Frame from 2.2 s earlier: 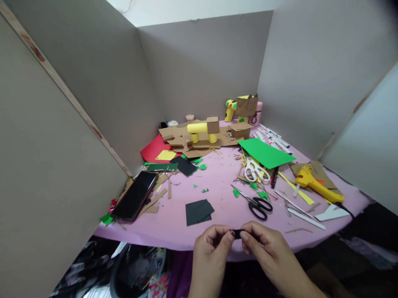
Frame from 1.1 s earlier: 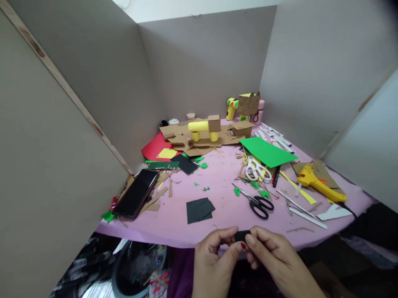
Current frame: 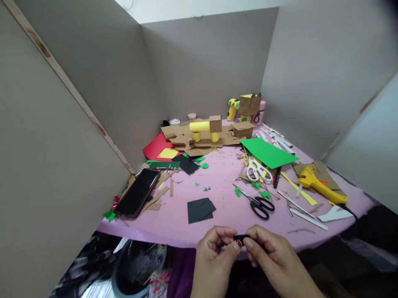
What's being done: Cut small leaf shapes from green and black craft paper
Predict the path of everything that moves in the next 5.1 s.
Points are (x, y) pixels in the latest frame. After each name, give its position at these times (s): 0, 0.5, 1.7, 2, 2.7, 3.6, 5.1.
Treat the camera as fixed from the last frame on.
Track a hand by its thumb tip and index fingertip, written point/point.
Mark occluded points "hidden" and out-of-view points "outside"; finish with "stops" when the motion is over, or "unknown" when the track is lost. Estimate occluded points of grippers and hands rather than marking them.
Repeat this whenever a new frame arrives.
small folded black paper (flower cutout): (241, 238) (242, 241) (245, 246) (246, 244) (245, 245) (250, 242) (242, 238)
left hand: (240, 243)/(236, 236) (234, 240)/(233, 225) (240, 251)/(240, 260) (239, 250)/(242, 256) (237, 250)/(242, 257) (234, 239)/(241, 248) (236, 238)/(240, 249)
right hand: (243, 238)/(252, 258) (243, 240)/(247, 251) (246, 244)/(252, 270) (247, 245)/(250, 265) (247, 245)/(248, 264) (248, 241)/(253, 259) (242, 235)/(249, 254)

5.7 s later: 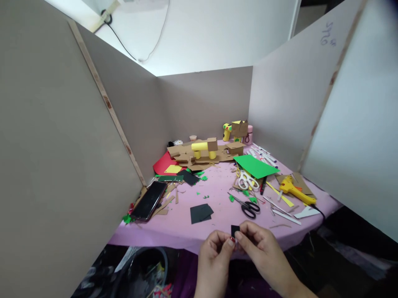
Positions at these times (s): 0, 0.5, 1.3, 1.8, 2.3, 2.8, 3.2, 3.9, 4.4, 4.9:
small folded black paper (flower cutout): (235, 232) (230, 229) (223, 226) (225, 222) (227, 223) (228, 225) stops
black-handled scissors: (246, 206) (246, 206) (244, 207) (253, 229) (240, 251) (240, 251) (240, 251) (241, 251) (242, 252) (244, 254)
left hand: (235, 236)/(235, 246) (231, 235)/(228, 244) (226, 231)/(222, 239) (227, 227)/(223, 234) (230, 229)/(228, 236) (232, 232)/(230, 239) (232, 231)/(230, 241) (232, 231)/(229, 240) (231, 232)/(227, 238) (230, 231)/(228, 233)
right hand: (233, 230)/(244, 245) (230, 229)/(240, 240) (247, 212)/(243, 208) (247, 230)/(244, 224) (236, 263)/(231, 253) (238, 259)/(225, 245) (237, 261)/(225, 245) (238, 261)/(227, 249) (238, 261)/(232, 257) (239, 263)/(235, 262)

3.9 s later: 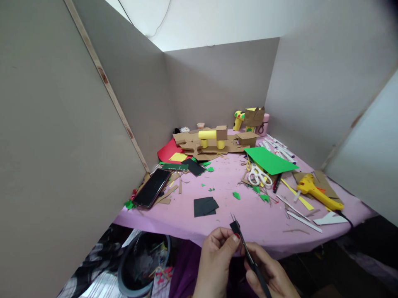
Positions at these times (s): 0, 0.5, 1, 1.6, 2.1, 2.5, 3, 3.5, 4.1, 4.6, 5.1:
small folded black paper (flower cutout): (235, 227) (235, 227) (237, 228) (237, 233) (237, 232) (234, 235) (234, 237) (236, 240) (238, 225) (239, 216) (239, 209)
black-handled scissors: (250, 259) (250, 260) (252, 261) (252, 263) (252, 263) (252, 264) (252, 267) (254, 266) (256, 251) (259, 240) (258, 231)
left hand: (240, 235)/(236, 243) (239, 236)/(234, 241) (238, 235)/(235, 236) (235, 236)/(235, 250) (239, 236)/(237, 246) (236, 234)/(232, 244) (235, 234)/(230, 246) (237, 239)/(234, 249) (238, 225)/(238, 229) (240, 218)/(238, 218) (240, 213)/(237, 211)
right hand: (246, 272)/(232, 252) (246, 272)/(237, 261) (247, 273)/(240, 267) (245, 278)/(241, 268) (246, 276)/(240, 266) (246, 278)/(239, 266) (246, 283)/(238, 265) (249, 282)/(241, 266) (247, 257)/(245, 252) (247, 242)/(252, 246) (244, 232)/(251, 236)

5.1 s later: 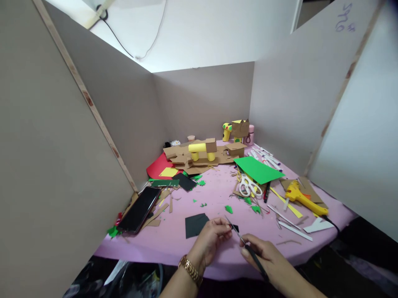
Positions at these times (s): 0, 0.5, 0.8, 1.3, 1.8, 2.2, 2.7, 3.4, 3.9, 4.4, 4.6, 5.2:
small folded black paper (flower cutout): (231, 227) (227, 223) (225, 226) (231, 241) (233, 242) (231, 244) (234, 251) (232, 250) (233, 249) (235, 250) (236, 256) (237, 266)
black-handled scissors: (251, 251) (252, 227) (247, 219) stops
left hand: (233, 231)/(230, 229) (228, 220)/(227, 226) (224, 222)/(224, 230) (228, 242)/(235, 240) (230, 244)/(236, 251) (230, 238)/(229, 253) (233, 247)/(234, 260) (231, 244)/(232, 260) (233, 249)/(230, 247) (234, 250)/(235, 255) (232, 250)/(236, 258) (238, 260)/(243, 273)
right hand: (238, 252)/(246, 256) (256, 236)/(247, 225) (248, 222)/(244, 224) (230, 237)/(232, 247) (234, 242)/(236, 255) (232, 247)/(235, 258) (235, 249)/(237, 262) (233, 253)/(236, 260) (234, 250)/(238, 261) (238, 245)/(241, 253) (237, 244)/(240, 253) (237, 256)/(239, 264)

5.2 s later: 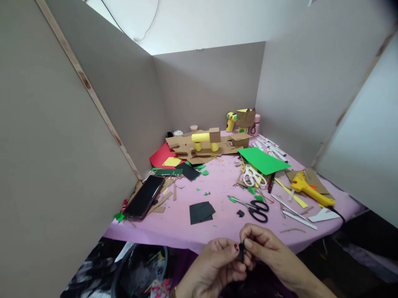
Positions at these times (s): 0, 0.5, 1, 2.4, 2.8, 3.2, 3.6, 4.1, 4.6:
small folded black paper (flower cutout): (242, 251) (244, 256) (243, 255) (236, 243) (236, 244) (234, 241) (235, 235) (234, 233) (231, 233)
left hand: (243, 246)/(247, 257) (243, 245)/(249, 261) (244, 246)/(247, 261) (236, 239)/(231, 237) (238, 239)/(235, 250) (235, 237)/(232, 249) (232, 233)/(230, 240) (229, 232)/(231, 240) (231, 231)/(228, 242)
right hand: (242, 241)/(244, 249) (243, 245)/(244, 252) (241, 245)/(243, 254) (239, 236)/(243, 250) (238, 232)/(241, 246) (238, 230)/(241, 243) (236, 229)/(244, 243) (235, 232)/(241, 243) (238, 228)/(242, 243)

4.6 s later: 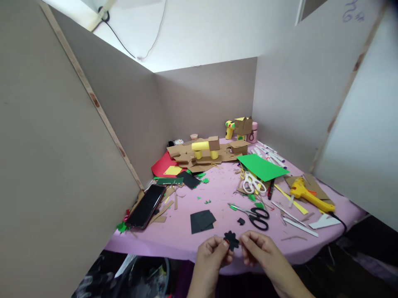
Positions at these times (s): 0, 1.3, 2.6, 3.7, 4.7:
small folded black paper (flower cutout): (231, 241) (238, 253) (215, 183) stops
black paper square: (204, 220) (204, 220) (204, 220) (225, 230) (239, 249)
left hand: (231, 239)/(229, 251) (239, 249)/(234, 255) (200, 205)/(201, 204) (224, 227)/(227, 247) (240, 248)/(230, 259)
right hand: (238, 235)/(242, 252) (235, 236)/(241, 248) (238, 233)/(242, 243) (231, 226)/(231, 233) (244, 251)/(246, 270)

